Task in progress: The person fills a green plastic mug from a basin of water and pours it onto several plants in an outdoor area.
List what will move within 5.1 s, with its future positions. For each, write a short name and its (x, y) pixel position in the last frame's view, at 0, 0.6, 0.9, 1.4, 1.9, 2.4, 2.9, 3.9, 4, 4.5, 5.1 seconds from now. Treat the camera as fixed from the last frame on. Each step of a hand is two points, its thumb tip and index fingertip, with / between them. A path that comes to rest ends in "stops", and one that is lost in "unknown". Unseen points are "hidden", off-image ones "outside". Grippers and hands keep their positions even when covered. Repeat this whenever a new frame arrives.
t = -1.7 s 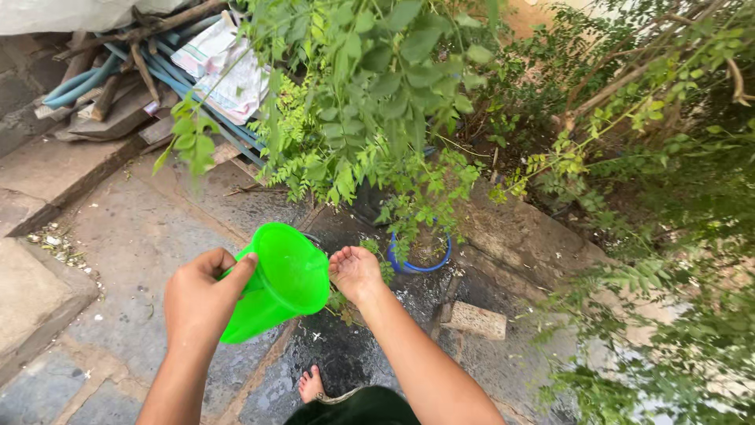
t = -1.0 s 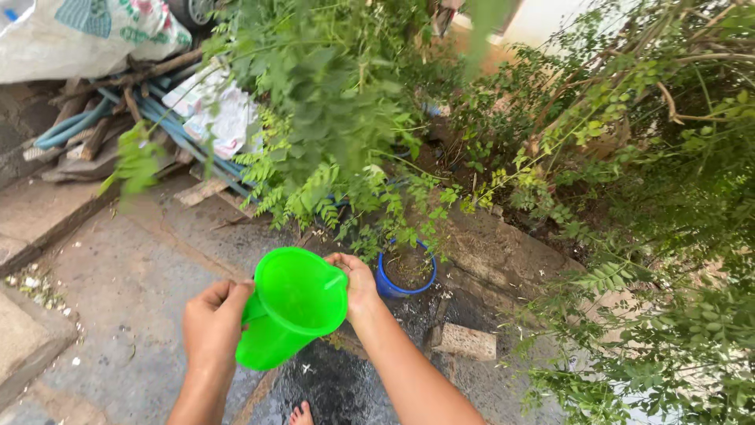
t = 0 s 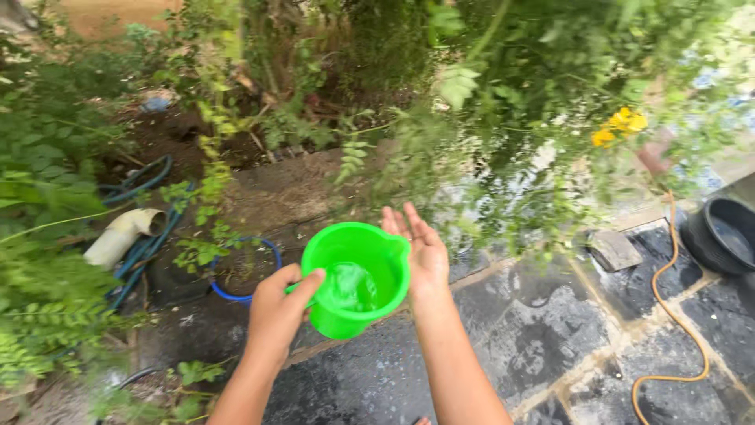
green plastic mug: (353, 280) (511, 234) (557, 219) (613, 189) (662, 172) (663, 163) (610, 141) (620, 92) (625, 82) (616, 76) (581, 90)
left hand: (317, 273)/(312, 293) (483, 205)/(464, 227) (530, 182)/(511, 201) (593, 155)/(582, 163) (644, 137)/(623, 150) (639, 132)/(621, 145) (584, 110)/(579, 118) (592, 78)/(589, 82) (597, 64)/(596, 74) (590, 61)/(594, 75) (555, 79)/(560, 98)
right hand: (419, 222)/(406, 205) (567, 207)/(551, 188) (614, 200)/(600, 180) (669, 188)/(657, 171) (720, 177)/(711, 161) (708, 156)/(698, 142) (644, 106)/(628, 96) outside outside outside (669, 11)/outside

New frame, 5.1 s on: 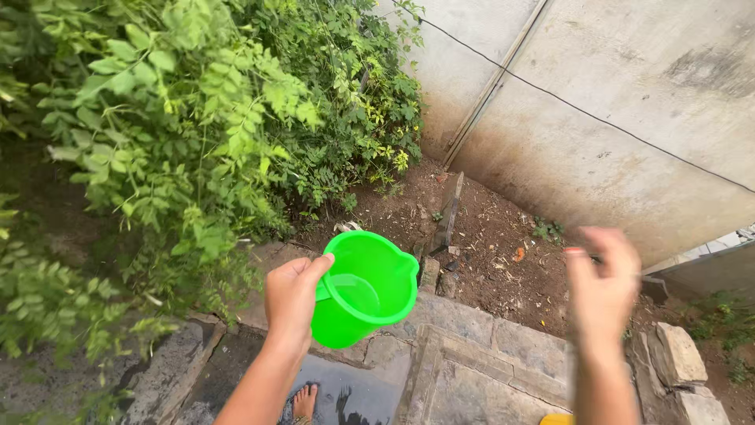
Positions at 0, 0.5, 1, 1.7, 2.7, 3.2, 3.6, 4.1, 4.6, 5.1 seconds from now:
green plastic mug: (361, 289) (311, 263) (285, 251) (269, 162) (269, 232) (287, 130) (255, 183) (319, 175) (257, 116) (295, 187)
left hand: (324, 256)/(314, 285) (293, 236)/(273, 262) (272, 229)/(256, 246) (263, 154)/(243, 158) (277, 218)/(252, 209) (273, 137)/(258, 136) (246, 179)/(227, 184) (332, 144)/(311, 137) (248, 114)/(219, 93) (314, 161)/(315, 151)
right hand: (568, 251)/(576, 232) (377, 237)/(364, 229) (356, 215)/(347, 207) (313, 121)/(297, 112) (332, 187)/(321, 180) (390, 74)/(374, 61) (423, 122)/(412, 109) (332, 144)/(322, 148) (429, 83)/(414, 70) (335, 164)/(325, 164)

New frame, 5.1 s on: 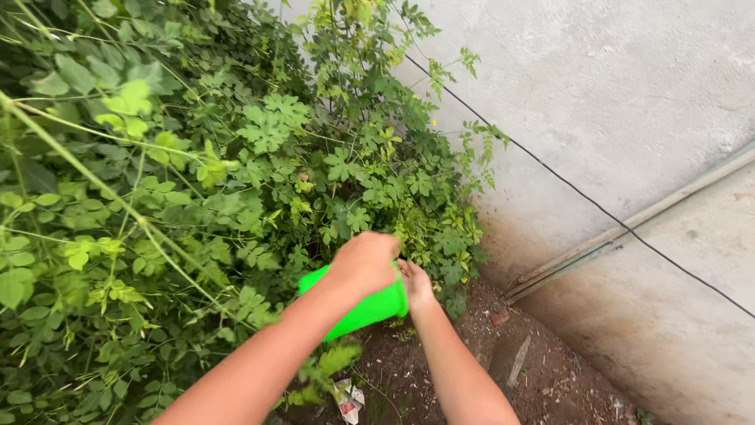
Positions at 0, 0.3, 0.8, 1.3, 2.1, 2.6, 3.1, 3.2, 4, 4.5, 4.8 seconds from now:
green plastic mug: (356, 301) (385, 202) (312, 301) (290, 200) outside outside hidden hidden hidden hidden hidden
left hand: (384, 271)/(388, 257) (387, 185)/(385, 166) (332, 283)/(326, 255) (359, 182)/(352, 173) (226, 415)/(236, 365) outside unknown
right hand: (411, 258)/(399, 256) (483, 140)/(474, 133) (484, 266)/(475, 256) (386, 132)/(367, 119) (458, 369)/(441, 337) unknown

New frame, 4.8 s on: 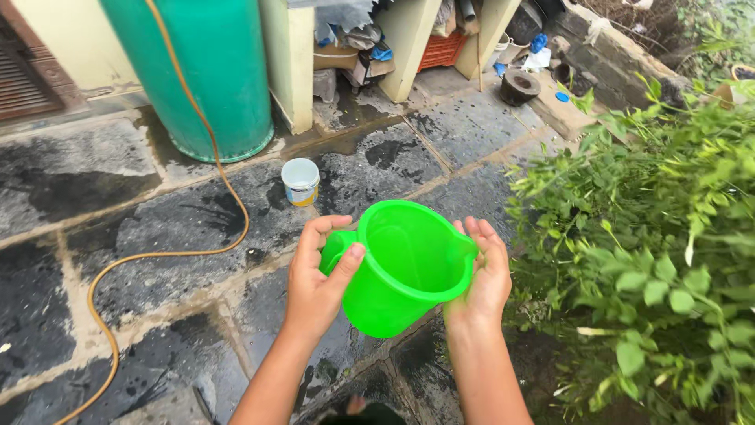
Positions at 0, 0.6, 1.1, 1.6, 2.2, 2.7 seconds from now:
green plastic mug: (403, 267) (406, 166) (410, 100) (420, 33) outside outside
left hand: (358, 247)/(349, 224) (366, 135)/(369, 124) (379, 71)/(383, 65) (396, 3)/outside outside outside
right hand: (483, 238)/(479, 221) (476, 149)/(474, 138) (469, 94)/(470, 86) (469, 27)/(471, 21) outside outside

